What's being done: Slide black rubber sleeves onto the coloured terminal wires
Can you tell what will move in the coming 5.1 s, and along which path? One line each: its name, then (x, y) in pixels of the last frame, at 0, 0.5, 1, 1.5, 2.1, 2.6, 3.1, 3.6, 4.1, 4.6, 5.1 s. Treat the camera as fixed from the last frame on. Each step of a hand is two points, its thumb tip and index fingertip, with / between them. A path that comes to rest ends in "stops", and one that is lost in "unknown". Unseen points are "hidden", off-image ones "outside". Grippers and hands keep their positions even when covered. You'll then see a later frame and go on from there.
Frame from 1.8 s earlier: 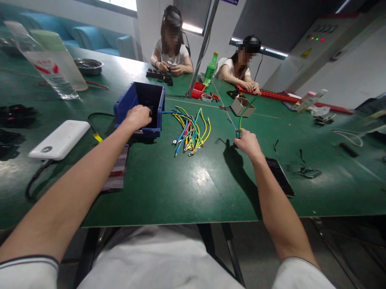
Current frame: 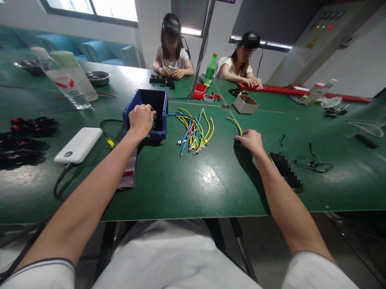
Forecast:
yellow-green terminal wire: hidden hidden (202, 135) (208, 135) (221, 135) (224, 139) (227, 138) (223, 137) (218, 138) (218, 134) (216, 134)
black rubber sleeve: hidden (191, 150) (193, 176) (190, 169) (184, 158) (184, 158) (184, 157) (184, 158) (184, 160) (185, 157) (187, 157)
left hand: (156, 112)/(153, 112) (190, 152)/(188, 152) (194, 180)/(190, 179) (191, 172)/(190, 170) (186, 160)/(189, 156) (185, 160)/(189, 156) (185, 159)/(189, 156) (186, 160)/(189, 157) (187, 161)/(190, 158) (184, 160)/(190, 156) (184, 161)/(191, 155)

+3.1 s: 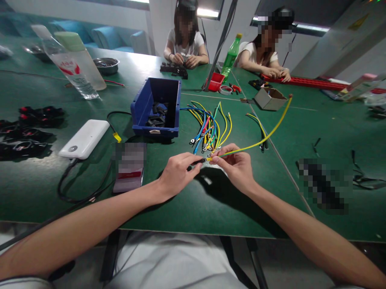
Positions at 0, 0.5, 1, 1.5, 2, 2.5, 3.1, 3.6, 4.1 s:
yellow-green terminal wire: (259, 144) (254, 142) (245, 142) (245, 137) stops
right hand: (213, 159)/(219, 156) (210, 161)/(215, 158) (210, 161)/(212, 160) (210, 159)/(215, 156) (210, 158)/(215, 155) (211, 158)/(216, 155) (214, 154)/(219, 152) (213, 157)/(218, 153) (212, 157)/(216, 154)

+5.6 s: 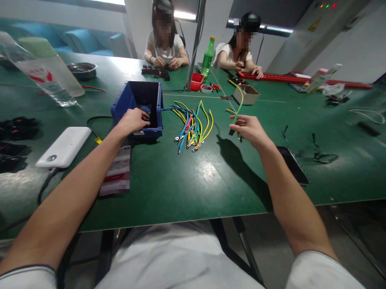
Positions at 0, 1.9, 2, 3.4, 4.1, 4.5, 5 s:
yellow-green terminal wire: (242, 100) (241, 114) (241, 114) (234, 117) stops
yellow-green terminal wire: hidden hidden hidden (203, 124) (208, 122) (220, 103) (225, 106)
black rubber sleeve: (232, 131) (243, 136) (243, 136) (235, 135) stops
black rubber sleeve: hidden hidden hidden hidden (181, 162) (179, 161) (172, 158)
left hand: (149, 125)/(149, 119) (195, 188)/(197, 189) (195, 187)/(196, 188) (193, 183)/(196, 184) (185, 165)/(188, 166) (180, 163)/(186, 165) (177, 159)/(180, 161)
right hand: (228, 126)/(229, 119) (239, 133)/(244, 128) (239, 133)/(244, 128) (198, 142)/(204, 145) (200, 134)/(207, 134) (198, 137)/(205, 134) (192, 142)/(199, 139)

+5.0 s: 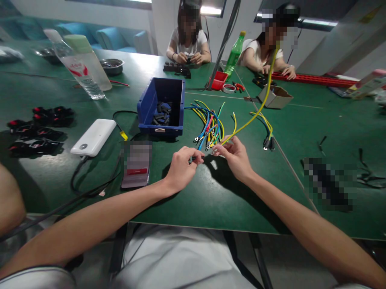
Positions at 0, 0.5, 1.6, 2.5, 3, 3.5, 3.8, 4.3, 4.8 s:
yellow-green terminal wire: (261, 109) (270, 122) (281, 130) (240, 139) (251, 133) (257, 131) (260, 129) (265, 126) (267, 125)
black rubber sleeve: (192, 160) (192, 157) (202, 155) (202, 155) (203, 154) (204, 153) (205, 153) stops
left hand: (197, 161)/(201, 164) (204, 158)/(201, 160) (206, 158)/(200, 162) (206, 158)/(199, 160) (208, 158)/(204, 157) (206, 158)/(206, 152) stops
right hand: (217, 146)/(223, 142) (216, 148)/(225, 144) (213, 153)/(222, 149) (218, 146)/(224, 146) stops

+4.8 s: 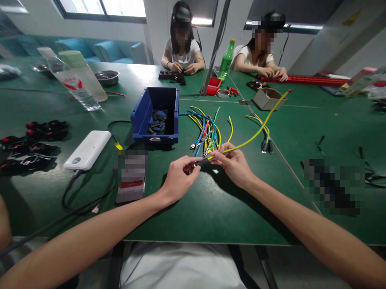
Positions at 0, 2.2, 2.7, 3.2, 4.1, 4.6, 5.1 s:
yellow-green terminal wire: (261, 130) hidden hidden (212, 159) (261, 137) (235, 150) (230, 140)
black rubber sleeve: (203, 162) hidden (193, 172) (203, 167) (202, 166) (203, 168) (206, 164)

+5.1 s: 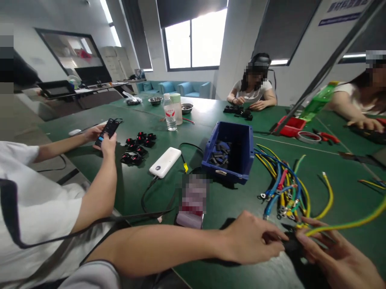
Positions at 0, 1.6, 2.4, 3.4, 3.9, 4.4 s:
yellow-green terminal wire: (356, 225) outside outside outside outside outside
black rubber sleeve: (290, 236) outside outside hidden hidden hidden
black rubber sleeve: hidden (236, 153) outside outside outside outside
left hand: (283, 250)/(287, 239) (238, 150)/(237, 147) outside outside outside outside

